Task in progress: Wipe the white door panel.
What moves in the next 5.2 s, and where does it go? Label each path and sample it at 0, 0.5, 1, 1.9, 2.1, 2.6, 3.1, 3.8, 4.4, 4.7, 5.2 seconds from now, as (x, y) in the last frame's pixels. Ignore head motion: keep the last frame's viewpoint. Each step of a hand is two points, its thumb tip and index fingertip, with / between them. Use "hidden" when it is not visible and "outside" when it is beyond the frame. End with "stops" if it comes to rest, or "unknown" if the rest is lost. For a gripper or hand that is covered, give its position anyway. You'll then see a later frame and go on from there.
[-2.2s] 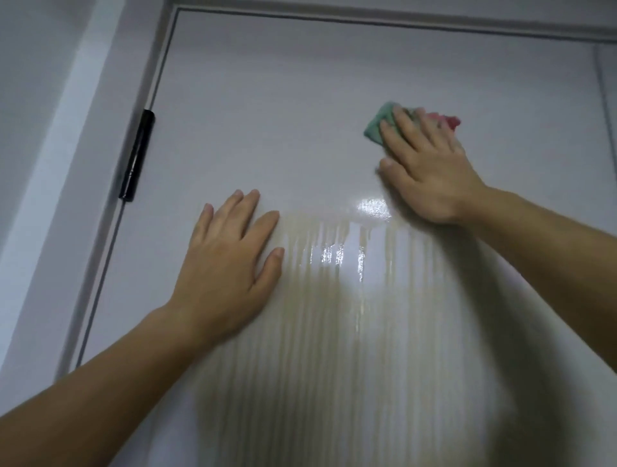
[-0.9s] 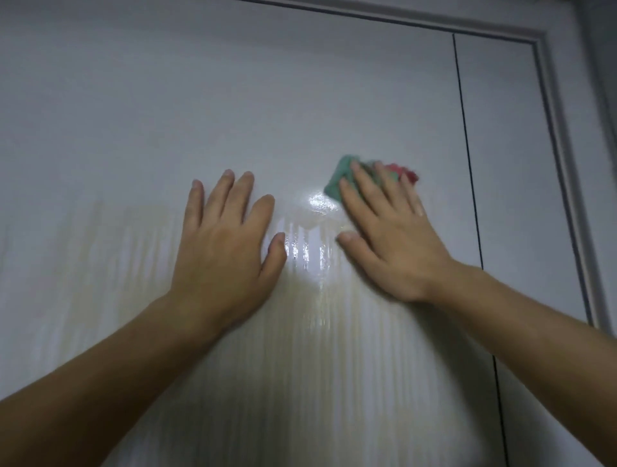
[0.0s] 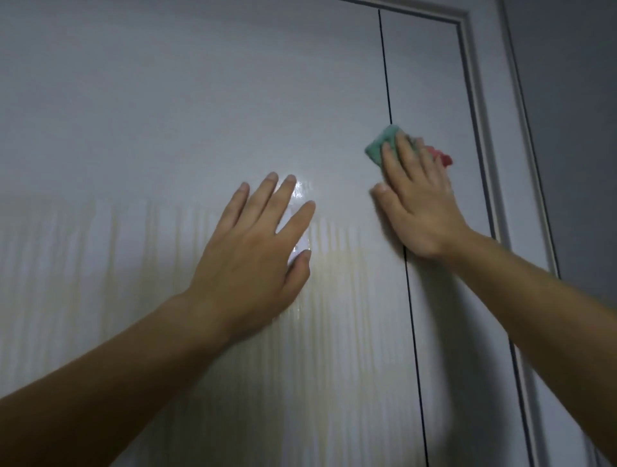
green and pink cleaning cloth: (404, 148) (450, 173) (461, 216) (382, 190) (353, 219) (329, 169) (235, 231) (135, 177) (20, 199) outside outside
left hand: (302, 249)/(302, 206) (313, 253)/(313, 208) (320, 253)/(313, 209) (299, 284)/(296, 233) (278, 279)/(272, 216) (217, 281)/(213, 222) (124, 289)/(121, 233) (16, 306)/(13, 243) outside outside outside
right hand: (379, 181)/(388, 139) (418, 199)/(434, 159) (430, 245)/(447, 203) (346, 229)/(364, 181) (332, 268)/(335, 216) (296, 211)/(311, 162) (210, 302)/(215, 236) (100, 250)/(117, 182) (6, 275)/(9, 209) outside outside

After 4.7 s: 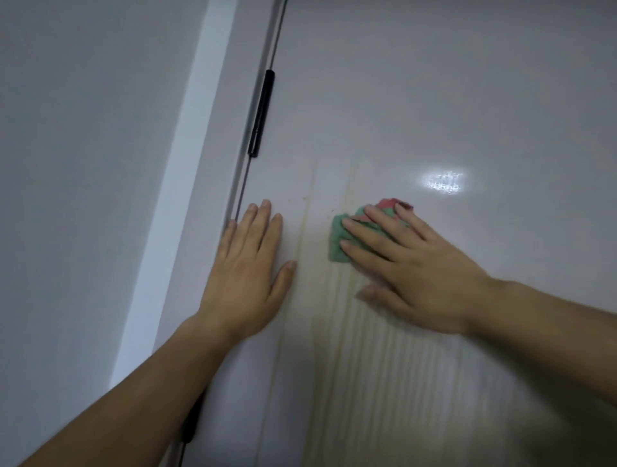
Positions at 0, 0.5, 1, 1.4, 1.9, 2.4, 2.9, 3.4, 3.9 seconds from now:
green and pink cleaning cloth: (366, 227) (314, 161) (265, 192) (332, 243) (428, 234) (542, 232) (546, 314) outside outside
left hand: (288, 260)/(273, 216) (276, 291)/(263, 244) (266, 314)/(255, 267) (274, 308)/(264, 264) (327, 305)/(327, 255) (400, 305)/(399, 256) (467, 326)/(466, 273) (542, 336)/(528, 284) outside
right hand: (365, 288)/(350, 240) (304, 204)/(298, 165) (258, 236)/(253, 198) (327, 299)/(317, 249) (412, 283)/(408, 234) (494, 280)/(513, 228) (512, 369)/(515, 311) outside outside

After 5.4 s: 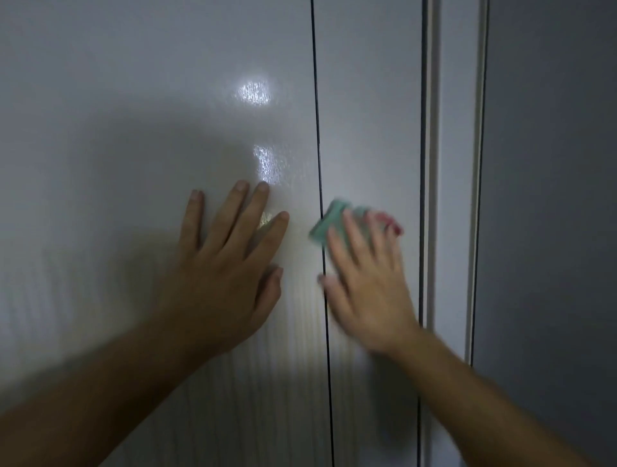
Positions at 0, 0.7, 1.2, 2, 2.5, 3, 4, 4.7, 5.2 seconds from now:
green and pink cleaning cloth: (352, 224) (368, 299) (354, 204) (272, 170) (197, 205) (123, 293) outside outside outside
left hand: (271, 262)/(272, 211) (276, 290)/(281, 236) (202, 286)/(196, 230) (114, 288)/(105, 226) (57, 296)/(51, 224) outside outside outside outside
right hand: (326, 268)/(335, 219) (336, 342)/(349, 295) (316, 243)/(340, 195) (233, 219)/(257, 163) (160, 270)/(174, 205) (106, 367)/(88, 305) outside outside outside

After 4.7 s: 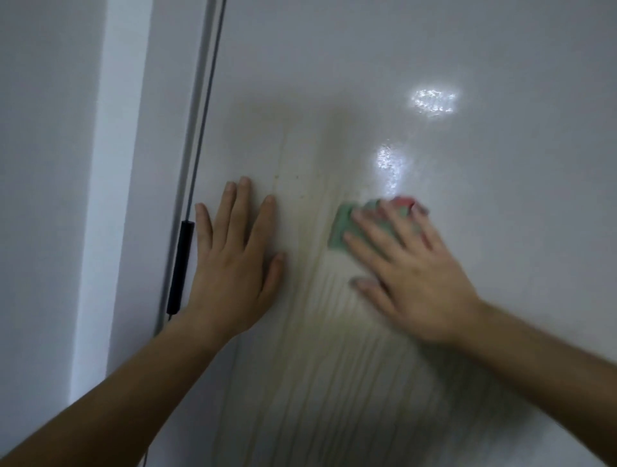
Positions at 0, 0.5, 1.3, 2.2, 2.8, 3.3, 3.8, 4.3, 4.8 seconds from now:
green and pink cleaning cloth: (373, 222) (328, 119) (243, 183) (312, 239) (391, 315) (520, 285) (616, 304) (582, 363) (607, 410)
left hand: (276, 248)/(263, 196) (252, 261)/(228, 211) (239, 317)/(216, 270) (254, 319)/(237, 273) (316, 317)/(305, 266) (393, 330)/(395, 280) (464, 348)/(465, 299) (519, 372)/(526, 323) (548, 379)/(555, 332)
right hand: (355, 271)/(350, 222) (309, 175)/(308, 123) (252, 233)/(229, 189) (307, 288)/(294, 243) (379, 363)/(369, 318) (482, 321)/(495, 276) (551, 334)/(586, 292) (538, 397)/(553, 352) (572, 440)/(579, 396)

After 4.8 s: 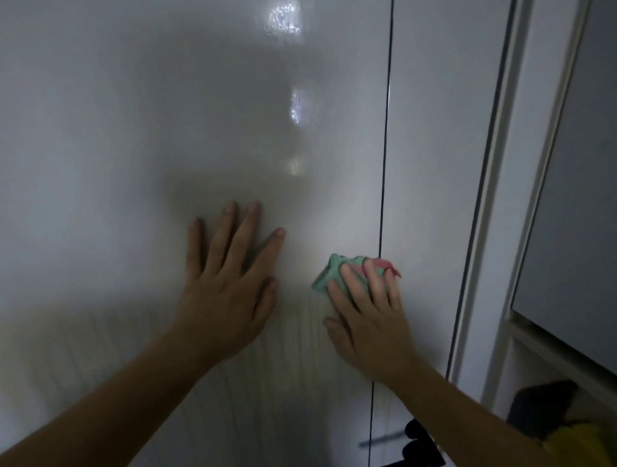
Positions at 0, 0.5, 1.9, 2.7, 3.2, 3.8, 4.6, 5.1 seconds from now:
green and pink cleaning cloth: (353, 274) (440, 228) (352, 306) (420, 311) (396, 311) (328, 264) (234, 189) (224, 213)
left hand: (270, 273)/(269, 226) (315, 294)/(314, 249) (304, 332)/(306, 282) (312, 338)/(315, 290) (298, 345)/(297, 297) (220, 366)/(216, 319) (164, 371)/(142, 321) (139, 380)/(125, 332)
right hand: (329, 311)/(332, 272) (404, 258)/(422, 221) (328, 345)/(334, 306) (381, 337)/(406, 303) (365, 348)/(380, 308) (294, 295)/(313, 256) (207, 232)/(225, 181) (200, 262)/(205, 212)

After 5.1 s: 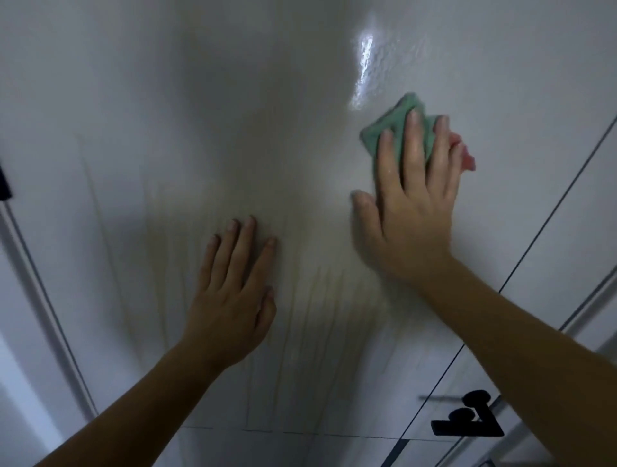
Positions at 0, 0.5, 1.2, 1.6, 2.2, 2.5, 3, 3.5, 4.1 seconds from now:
green and pink cleaning cloth: (415, 135) (377, 241) (310, 162) (297, 162) (197, 254) (168, 162) (94, 163) (119, 230) (142, 243)
left hand: (270, 282)/(265, 234) (254, 288)/(256, 239) (208, 283)/(200, 231) (191, 281)/(174, 232) (127, 276)/(100, 224) (114, 277)/(90, 229) (100, 287)/(79, 242) (99, 310)/(74, 263) (95, 315)/(72, 270)
right hand: (365, 183)/(391, 129) (339, 275)/(357, 232) (278, 211)/(293, 159) (268, 215)/(283, 162) (196, 297)/(169, 255) (148, 219)/(140, 162) (91, 229)/(65, 172) (133, 274)/(98, 234) (149, 284)/(118, 246)

